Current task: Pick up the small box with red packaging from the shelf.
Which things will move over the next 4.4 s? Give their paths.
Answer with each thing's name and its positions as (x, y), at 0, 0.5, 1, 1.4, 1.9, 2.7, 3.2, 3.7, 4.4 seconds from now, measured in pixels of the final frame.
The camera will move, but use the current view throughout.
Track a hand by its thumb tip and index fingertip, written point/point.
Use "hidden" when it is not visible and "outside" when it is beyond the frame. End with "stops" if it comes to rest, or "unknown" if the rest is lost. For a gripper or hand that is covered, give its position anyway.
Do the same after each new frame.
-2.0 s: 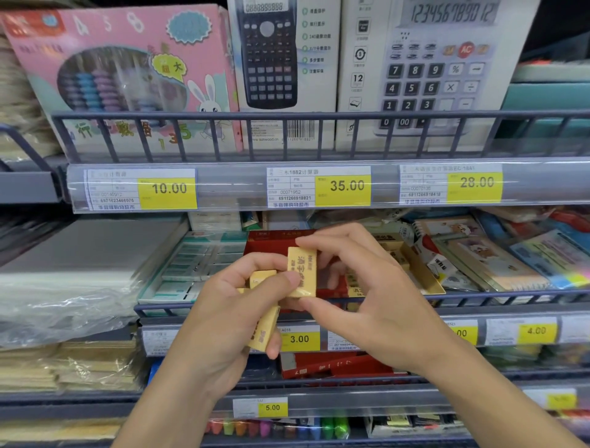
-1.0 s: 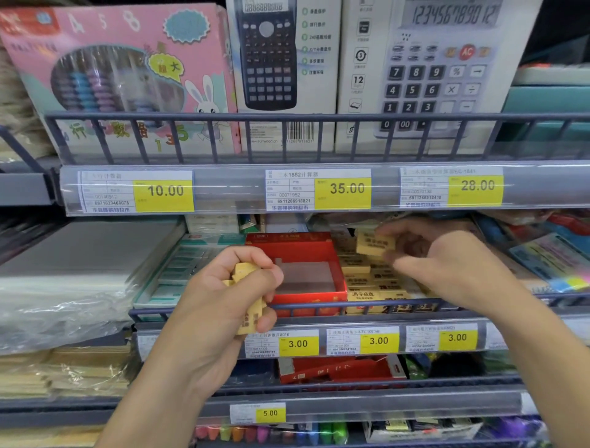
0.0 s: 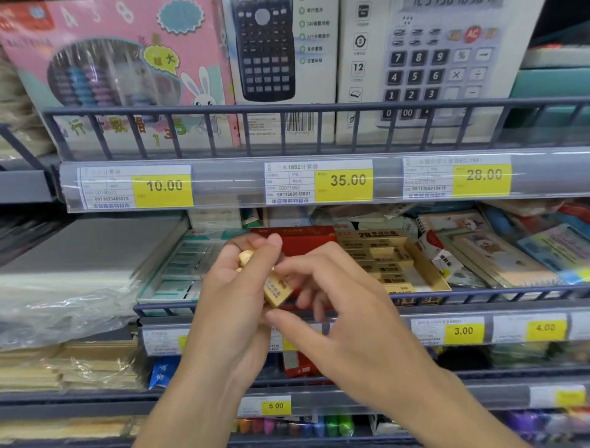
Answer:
yellow 2B eraser: (276, 288) (296, 269) (332, 266) (388, 255) hidden hidden hidden hidden hidden
yellow 2B eraser: hidden hidden hidden (279, 280) (291, 287) (289, 264) (302, 265) (411, 234) (391, 267)
yellow 2B eraser: hidden hidden hidden hidden hidden (268, 302) (255, 293) (266, 281) (271, 275)
left hand: (283, 238)/(273, 244) (251, 243)/(263, 258) (306, 270)/(305, 264) (299, 263)/(302, 257) (299, 249)/(312, 262) (269, 245)/(303, 278) (265, 255)/(287, 266) (274, 263)/(282, 259) (279, 253)/(291, 253)
right hand: (271, 314)/(270, 275) (304, 288)/(298, 258) (342, 281)/(333, 260) (391, 254)/(385, 245) (383, 251)/(377, 239) (305, 278)/(293, 246) (315, 278)/(305, 247) (414, 245)/(412, 230) (393, 269)/(391, 262)

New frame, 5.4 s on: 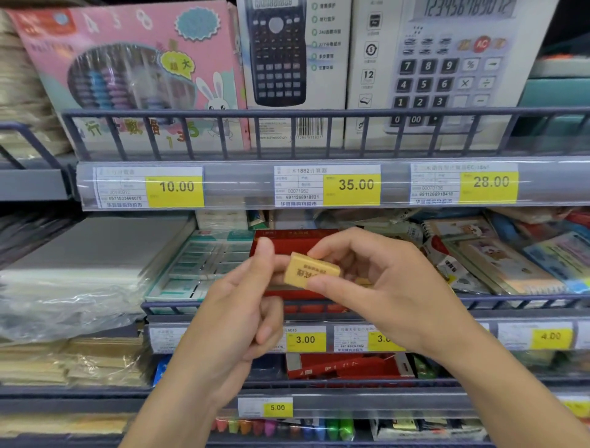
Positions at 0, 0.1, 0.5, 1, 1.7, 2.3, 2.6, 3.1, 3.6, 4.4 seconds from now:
yellow 2B eraser: (312, 272) (314, 272) (318, 269) (322, 268) (388, 264) (373, 278) (373, 282) (367, 289) (369, 288) (373, 287)
yellow 2B eraser: hidden hidden hidden hidden (269, 294) (286, 267) (286, 270) (298, 262) (323, 265) (413, 239)
left hand: (267, 242)/(306, 265) (284, 255)/(300, 265) (294, 264)/(301, 269) (329, 270)/(323, 289) (283, 282)/(282, 254) (283, 248)/(301, 250) (281, 244)/(299, 248) (300, 272)/(303, 248) (332, 279)/(315, 256) (345, 284)/(333, 278)
right hand: (312, 283)/(308, 259) (313, 278)/(307, 261) (329, 290)/(319, 252) (317, 301)/(309, 244) (382, 271)/(376, 265) (368, 282)/(359, 264) (374, 286)/(368, 271) (370, 287)/(375, 278) (349, 280)/(334, 246) (416, 249)/(408, 234)

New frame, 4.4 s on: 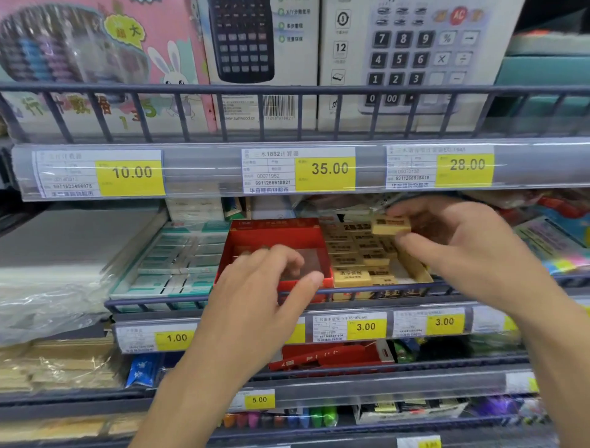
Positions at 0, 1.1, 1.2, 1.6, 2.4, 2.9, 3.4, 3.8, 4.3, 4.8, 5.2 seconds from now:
left hand: (321, 274)/(311, 268) (323, 284)/(309, 283) (313, 285)/(310, 270) (233, 373)/(248, 357) outside outside outside outside outside outside outside
right hand: (394, 236)/(385, 220) (371, 268)/(365, 258) (373, 262)/(369, 251) (343, 379)/(333, 357) outside outside outside outside outside outside outside

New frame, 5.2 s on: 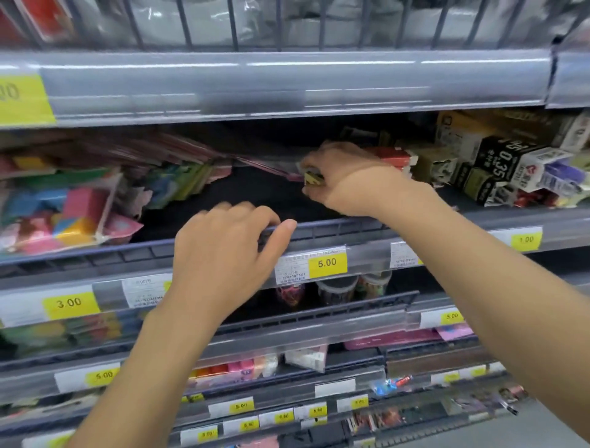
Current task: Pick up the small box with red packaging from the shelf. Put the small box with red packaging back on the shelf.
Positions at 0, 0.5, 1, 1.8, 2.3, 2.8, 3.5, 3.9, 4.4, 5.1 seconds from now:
bunch of yellow erasers: (313, 178) (292, 181) (266, 192) (263, 188) (269, 184) (267, 180) (260, 183) (263, 176) (257, 185) (249, 177)
left hand: (289, 219)/(274, 232) (283, 197)/(266, 192) (267, 184)/(268, 184) (270, 196)/(276, 175) (286, 188)/(290, 163) (273, 186)/(288, 180) (293, 204)/(282, 175) (278, 173)/(277, 171) (273, 185)/(279, 181) (290, 190)/(273, 172)
right hand: (301, 183)/(303, 167) (305, 176)/(286, 170) (323, 194)/(316, 187) (325, 204)/(324, 198) (274, 183)/(284, 180) (342, 190)/(340, 182) (288, 193)/(314, 202) (269, 156)/(276, 174) (328, 180)/(319, 180) (252, 181)/(260, 172)

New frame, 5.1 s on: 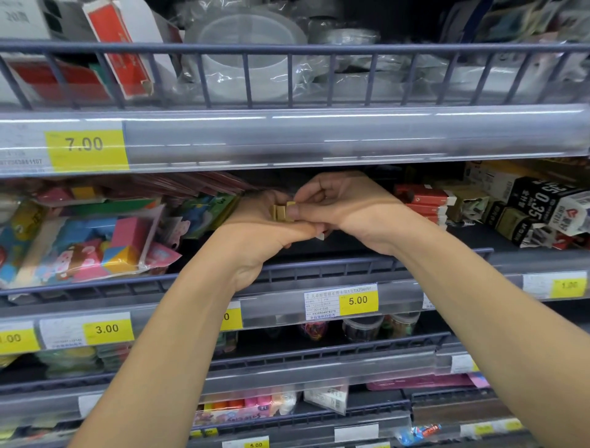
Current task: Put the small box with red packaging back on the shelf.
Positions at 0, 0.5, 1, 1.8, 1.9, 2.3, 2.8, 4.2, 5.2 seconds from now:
bunch of yellow erasers: (285, 212) (288, 212) (288, 217) (278, 206) (280, 209) (276, 215) (271, 214) (273, 217) outside
small red box with white end: (325, 227) (325, 227) (325, 227) (323, 227) (323, 227) (322, 227) (320, 219) (293, 211) outside
small red box with white end: hidden hidden hidden hidden hidden hidden hidden (329, 217) outside
left hand: (323, 226)/(306, 207) (309, 223)/(309, 211) (311, 223)/(310, 214) (308, 208)/(289, 198) (305, 213)/(295, 200) (299, 219)/(296, 203) (299, 215)/(297, 201) (303, 209)/(297, 192) outside
right hand: (287, 217)/(295, 208) (356, 206)/(354, 209) (375, 211)/(368, 216) (293, 231)/(279, 196) (293, 234)/(280, 200) (313, 232)/(308, 207) (314, 234)/(305, 201) (323, 213)/(325, 212) outside

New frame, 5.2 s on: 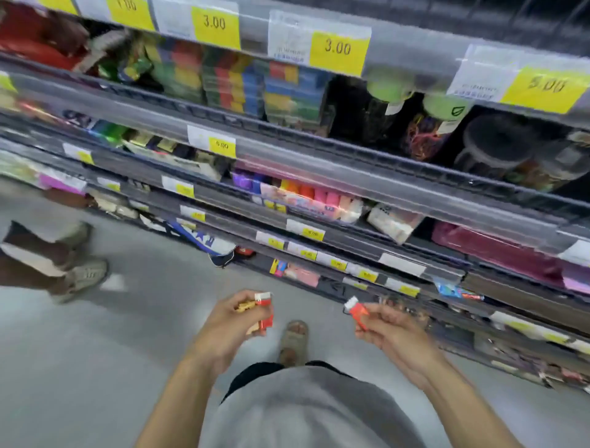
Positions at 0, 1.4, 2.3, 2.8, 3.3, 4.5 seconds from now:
bunch of yellow erasers: (248, 313) outside outside outside outside outside
small red box with white end: (265, 310) outside outside outside outside outside
small red box with white end: (359, 313) (94, 271) outside outside outside hidden
left hand: (275, 310)/(273, 298) outside outside outside outside outside
right hand: (359, 321)/(352, 312) (89, 273)/(93, 270) outside outside outside outside

